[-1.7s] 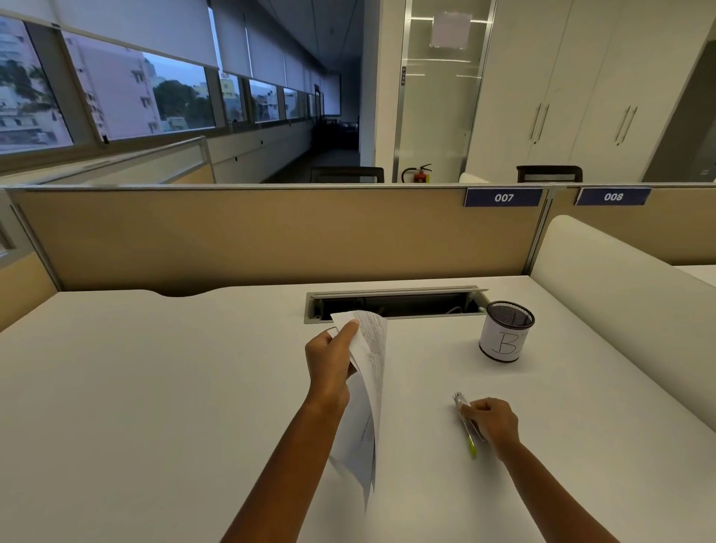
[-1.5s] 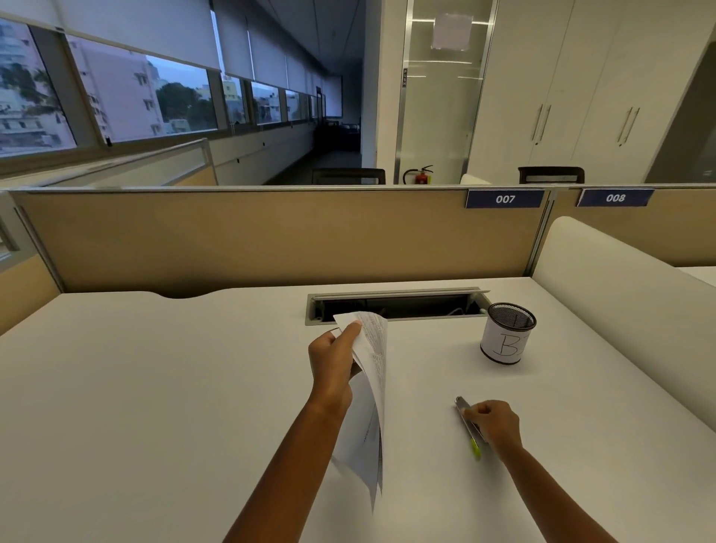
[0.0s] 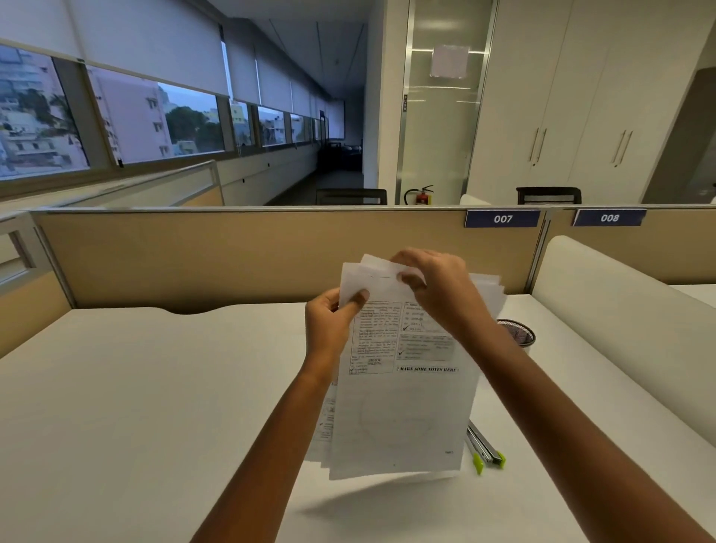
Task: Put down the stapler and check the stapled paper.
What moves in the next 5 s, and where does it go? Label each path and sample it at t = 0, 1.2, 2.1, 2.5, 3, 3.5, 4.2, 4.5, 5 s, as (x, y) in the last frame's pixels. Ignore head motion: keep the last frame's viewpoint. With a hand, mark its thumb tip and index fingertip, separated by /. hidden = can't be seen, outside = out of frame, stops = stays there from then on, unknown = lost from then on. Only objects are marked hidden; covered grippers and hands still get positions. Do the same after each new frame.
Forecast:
stack of printed white paper sheets: (405, 375) (376, 402) (381, 372) (366, 392) (377, 387) (380, 385) (374, 356) (367, 337) (353, 372)
left hand: (367, 290)/(366, 289) (364, 297)/(367, 316) (336, 299)/(335, 303) (317, 320)/(313, 324) (327, 325)/(325, 328) (329, 324)/(327, 324) (327, 311)/(330, 307) (324, 309)/(327, 316) (323, 376)/(317, 366)
right hand: (399, 271)/(389, 253) (368, 315)/(379, 301) (390, 311)/(391, 316) (465, 342)/(468, 349) (525, 330)/(520, 337) (526, 326)/(521, 328) (416, 338)/(411, 335) (423, 321)/(411, 318) (394, 381)/(395, 365)

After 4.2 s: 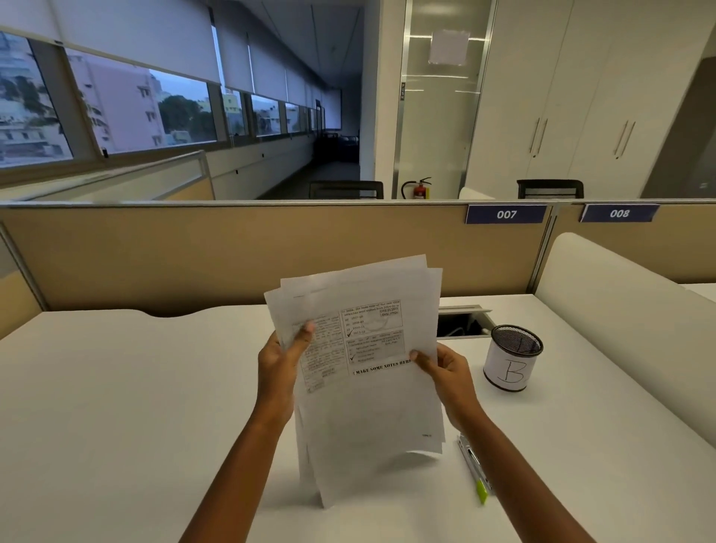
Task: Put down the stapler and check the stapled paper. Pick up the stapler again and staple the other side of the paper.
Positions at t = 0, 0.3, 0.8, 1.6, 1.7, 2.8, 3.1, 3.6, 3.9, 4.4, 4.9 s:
stack of printed white paper sheets: (365, 375) (356, 357) (340, 393) (331, 418) (335, 418) (340, 414) (346, 413) (358, 416) (364, 413) (358, 434) (364, 425)
metal stapler with green tips: (473, 468) (473, 468) (473, 468) (474, 465) (475, 464) (434, 388) (421, 318) (366, 279) (366, 287) (368, 293) (360, 293)
left hand: (311, 324)/(314, 320) (303, 326)/(308, 333) (305, 399)/(299, 386) (282, 350)/(289, 343) (284, 348)/(291, 341) (289, 345)/(297, 339) (300, 340)/(308, 334) (333, 342)/(340, 336) (342, 341)/(349, 335) (375, 339)/(355, 307) (362, 325)/(344, 312)
right hand: (413, 352)/(407, 349) (421, 337)/(407, 332) (388, 402)/(389, 382) (455, 448)/(465, 452) (463, 464)/(477, 453) (454, 371)/(428, 371) (440, 303)/(430, 293) (378, 264)/(372, 238) (372, 278)/(366, 255) (371, 283)/(363, 266) (359, 287)/(353, 271)

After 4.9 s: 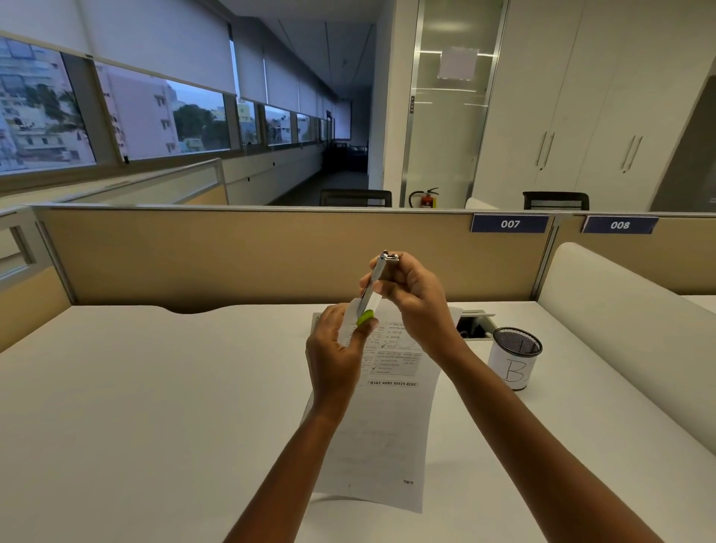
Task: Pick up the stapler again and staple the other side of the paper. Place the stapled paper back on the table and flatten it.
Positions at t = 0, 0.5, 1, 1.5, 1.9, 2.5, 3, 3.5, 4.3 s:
stack of printed white paper sheets: (377, 403) (366, 406) (356, 403) (367, 392) (373, 384) (331, 367) (271, 358) (259, 352) (260, 346)
metal stapler with green tips: (376, 287) (439, 295) (473, 450) (485, 458) stops
left hand: (377, 315)/(360, 305) (328, 317)/(327, 319) (307, 317)/(311, 323) (307, 311)/(316, 316) (306, 314)/(298, 303) (279, 390)/(278, 393) (226, 370)/(222, 371) (213, 365)/(210, 362) (236, 368)/(223, 358)
right hand: (375, 282)/(371, 266) (437, 280)/(439, 264) (471, 430)/(470, 441) (434, 397)/(429, 385) (432, 405)/(424, 405) (385, 385)/(380, 384) (314, 364)/(317, 364) (295, 358)/(305, 349) (301, 357)/(314, 345)

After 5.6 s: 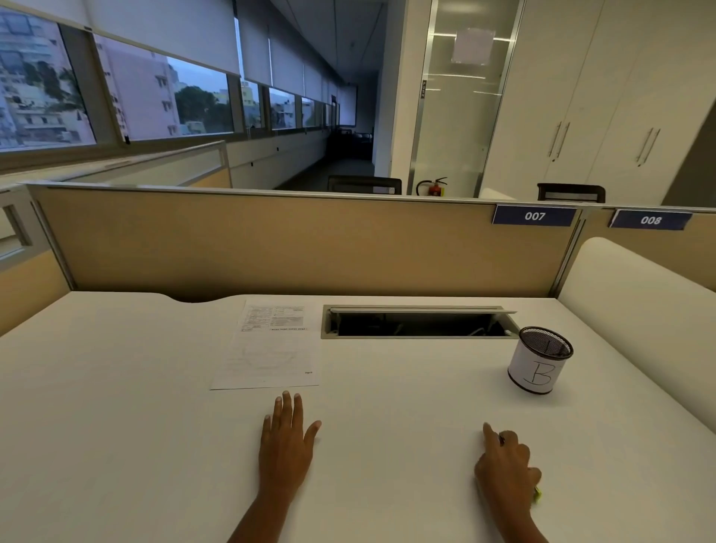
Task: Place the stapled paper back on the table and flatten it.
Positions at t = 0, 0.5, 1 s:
left hand: (309, 409)/(295, 414) (303, 383)/(285, 367) (310, 369)/(293, 350)
right hand: (496, 473)/(490, 443) (420, 402)/(417, 375) (335, 369)/(346, 344)

